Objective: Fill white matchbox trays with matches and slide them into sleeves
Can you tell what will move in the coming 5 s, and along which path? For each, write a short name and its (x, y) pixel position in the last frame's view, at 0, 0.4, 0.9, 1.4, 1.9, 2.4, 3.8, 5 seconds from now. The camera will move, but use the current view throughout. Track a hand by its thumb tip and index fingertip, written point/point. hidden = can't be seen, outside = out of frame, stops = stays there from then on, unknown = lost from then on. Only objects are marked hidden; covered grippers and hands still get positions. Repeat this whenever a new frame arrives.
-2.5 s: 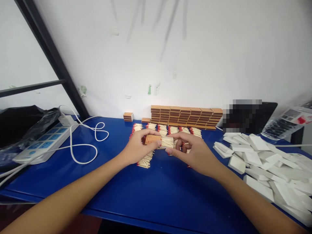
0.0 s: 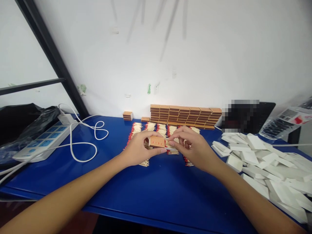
orange matchbox sleeve: (157, 142) (157, 141) (159, 144) (156, 139) (160, 132) (161, 132) (163, 135) (164, 136)
white tray full of matches: (166, 142) (166, 141) (169, 144) (169, 139) (172, 133) (168, 131) (166, 135) (166, 135)
left hand: (168, 151)/(164, 141) (167, 149)/(164, 139) (169, 153)/(166, 140) (167, 146)/(162, 134) (161, 136)/(158, 126) (163, 138)/(159, 128) (165, 142)/(159, 130) (166, 143)/(161, 132)
right hand: (170, 141)/(168, 142) (170, 141)/(168, 142) (168, 141)/(168, 141) (167, 142)/(168, 135) (172, 137)/(173, 130) (170, 136)/(171, 124) (171, 138)/(175, 140) (170, 138)/(176, 141)

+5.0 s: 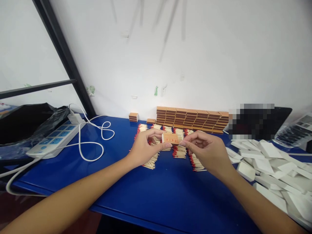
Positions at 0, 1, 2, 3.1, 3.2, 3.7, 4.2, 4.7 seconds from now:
orange matchbox sleeve: (171, 138) (164, 130) (164, 130) (149, 116) (134, 107) (131, 112) (134, 112) (134, 112)
white tray full of matches: (174, 138) (168, 130) (169, 130) (146, 116) (134, 108) (132, 113) (135, 113) (135, 113)
left hand: (174, 146)/(168, 135) (168, 137)/(163, 129) (168, 134)/(163, 128) (148, 122)/(145, 114) (139, 113)/(135, 109) (133, 115)/(129, 114) (131, 109)/(127, 110) (148, 116)/(145, 118)
right hand: (179, 142)/(184, 145) (181, 139)/(181, 137) (179, 141)/(179, 125) (184, 137)/(180, 136) (186, 137)/(182, 138) (183, 140)/(179, 144) (185, 138)/(182, 142) (209, 129)/(205, 130)

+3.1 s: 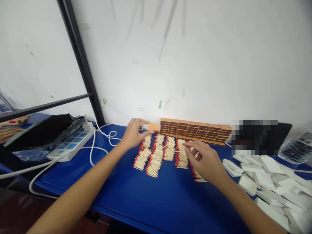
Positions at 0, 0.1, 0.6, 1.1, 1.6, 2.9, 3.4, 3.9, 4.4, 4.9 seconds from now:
orange matchbox sleeve: (154, 127) (141, 118) (137, 122) (140, 122) stops
white tray full of matches: (151, 127) (141, 119) (138, 123) (141, 123) stops
white matchbox tray: hidden hidden hidden hidden hidden (186, 149) (190, 147) (184, 148) (179, 149) (169, 147)
left hand: (152, 132)/(150, 124) (144, 123)/(141, 119) (139, 124)/(135, 123) (138, 119)/(134, 119) (153, 126)/(150, 128) (177, 199)/(185, 180) unknown
right hand: (186, 148)/(182, 146) (187, 147)/(184, 148) (185, 151)/(182, 154) (187, 149)/(184, 152) (209, 140)/(206, 142) (185, 152)/(187, 147) (188, 148)/(191, 145) (186, 147)/(191, 147) (179, 154)/(184, 152) (187, 163)/(191, 166)

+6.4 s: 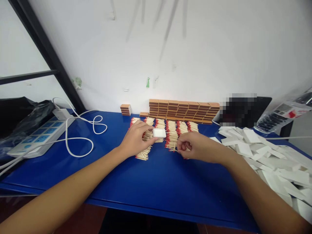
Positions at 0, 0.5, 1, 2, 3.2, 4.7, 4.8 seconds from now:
white matchbox tray: (159, 133) (160, 133) (160, 133) (163, 137) (161, 134) (164, 138) (164, 139)
pinch of red-tipped matches: (175, 149) (175, 148) (174, 151) (167, 139) hidden hidden hidden
red-tipped match: hidden hidden hidden hidden (172, 149) (166, 140) (166, 139)
left hand: (158, 139)/(155, 130) (158, 139)/(156, 130) (159, 139)/(156, 131) (162, 143)/(161, 133) (160, 140)/(157, 131) (162, 146)/(162, 134) (163, 146)/(163, 134)
right hand: (183, 153)/(182, 154) (179, 147)/(176, 147) (179, 152)/(178, 154) (169, 140)/(173, 143) (174, 151)/(175, 153) (169, 140)/(171, 143) (169, 139)/(170, 142)

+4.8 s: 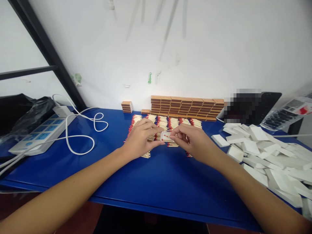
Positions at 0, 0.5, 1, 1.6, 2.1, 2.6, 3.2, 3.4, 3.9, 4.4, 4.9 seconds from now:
white matchbox tray: (167, 136) (163, 131) (162, 131) (163, 132) (168, 138) (165, 132) (165, 134) stops
red-tipped match: hidden hidden (171, 146) (172, 146) (169, 137) hidden hidden hidden hidden hidden hidden
left hand: (166, 143)/(166, 131) (164, 138)/(160, 128) (162, 137)/(158, 128) (162, 137)/(160, 128) (168, 146)/(166, 134) (164, 138)/(160, 128) (164, 139)/(161, 129) stops
right hand: (172, 136)/(173, 139) (175, 137)/(176, 140) (174, 146)/(173, 149) (174, 145)/(176, 149) (171, 137)/(170, 139) (180, 143)/(180, 147) (181, 149)/(181, 152) (182, 151)/(183, 153) (178, 150)/(180, 153) stops

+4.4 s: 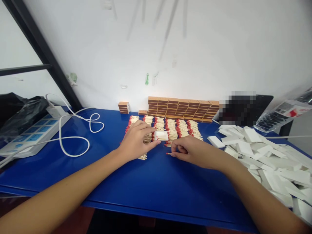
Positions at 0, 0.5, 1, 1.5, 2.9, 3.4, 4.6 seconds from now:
red-tipped match: (170, 153) (171, 154) (167, 138) hidden hidden hidden hidden
red-tipped match: hidden hidden hidden hidden (170, 149) (171, 149) (168, 136)
left hand: (161, 141)/(158, 132) (161, 142)/(158, 133) (165, 148)/(164, 137) (162, 139)/(157, 131) (161, 139)/(157, 131) (161, 140)/(157, 131) (163, 145)/(161, 134)
right hand: (173, 153)/(176, 156) (174, 154)/(176, 157) (169, 139)/(170, 142) (173, 139)/(174, 143) (175, 148)/(176, 151) (178, 148)/(179, 151) (170, 139)/(171, 141)

